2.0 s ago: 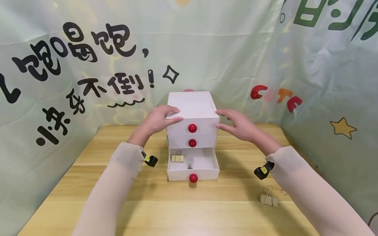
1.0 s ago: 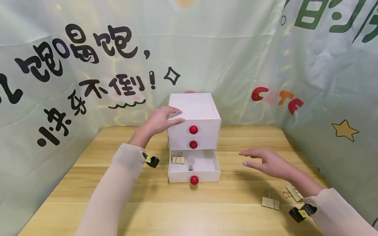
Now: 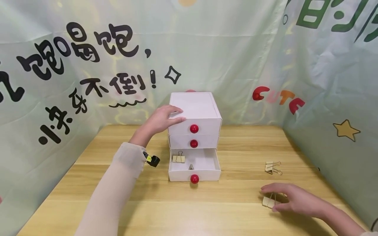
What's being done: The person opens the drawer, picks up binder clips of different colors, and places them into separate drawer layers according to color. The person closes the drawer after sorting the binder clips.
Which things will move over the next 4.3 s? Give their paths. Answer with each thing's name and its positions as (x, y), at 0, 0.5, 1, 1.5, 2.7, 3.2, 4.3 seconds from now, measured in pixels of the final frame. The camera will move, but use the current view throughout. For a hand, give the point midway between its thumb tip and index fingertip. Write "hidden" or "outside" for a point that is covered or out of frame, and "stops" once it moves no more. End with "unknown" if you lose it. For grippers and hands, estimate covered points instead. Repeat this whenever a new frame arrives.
pale yellow binder clip: (270, 203) (271, 203) (271, 204) (265, 199) (244, 176) (238, 165) (210, 159)
right hand: (270, 201) (271, 202) (273, 205) (267, 200) (247, 178) (241, 167) (212, 161)

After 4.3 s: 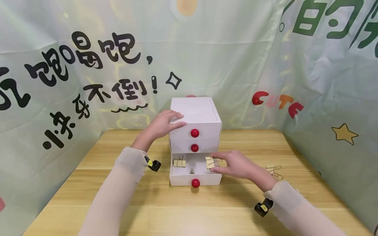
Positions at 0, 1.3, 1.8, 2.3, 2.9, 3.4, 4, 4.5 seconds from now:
pale yellow binder clip: (211, 163) (205, 172) stops
right hand: (213, 164) (213, 168) (224, 169) (236, 169) (253, 171) (266, 172) (269, 173) (270, 174)

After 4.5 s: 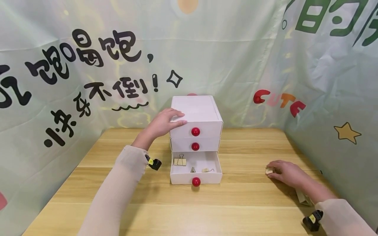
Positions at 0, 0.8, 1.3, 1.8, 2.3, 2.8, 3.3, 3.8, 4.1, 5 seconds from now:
pale yellow binder clip: (269, 171) (262, 167) (255, 163) (245, 163) (231, 163) (218, 160) (207, 162) (202, 166) (199, 167) (199, 167)
right hand: (271, 173) (264, 167) (258, 165) (248, 165) (233, 165) (220, 163) (209, 164) (204, 165) (206, 164) (225, 166)

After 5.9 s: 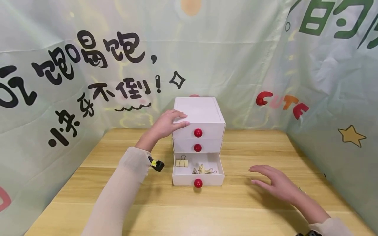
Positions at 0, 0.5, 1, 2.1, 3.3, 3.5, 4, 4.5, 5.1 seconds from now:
pale yellow binder clip: hidden hidden hidden (305, 199) (272, 187) (265, 185) (250, 180) (240, 173) (229, 166)
right hand: (255, 176) (272, 181) (285, 190) (305, 201) (273, 188) (267, 185) (251, 180) (242, 174) (230, 167)

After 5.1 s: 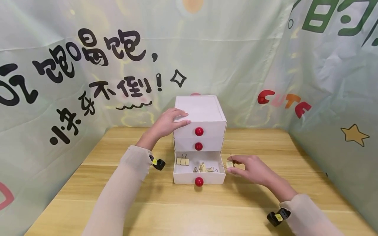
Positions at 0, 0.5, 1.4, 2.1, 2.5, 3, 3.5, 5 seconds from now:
pale yellow binder clip: (230, 165) (220, 161) (210, 159) (211, 163) stops
right hand: (231, 166) (221, 161) (212, 162) (215, 161) (218, 167) (221, 173) (219, 183) (202, 183)

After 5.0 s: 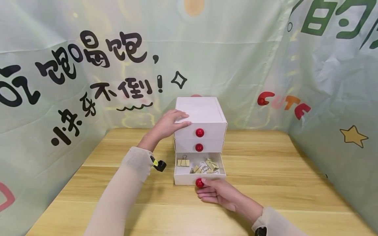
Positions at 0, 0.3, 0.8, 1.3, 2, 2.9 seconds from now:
white bottom drawer with red knob: (200, 171) (199, 171) (199, 170) (199, 167) (199, 162) hidden
right hand: (203, 184) (201, 182) (201, 179) (201, 173) (200, 166) unknown

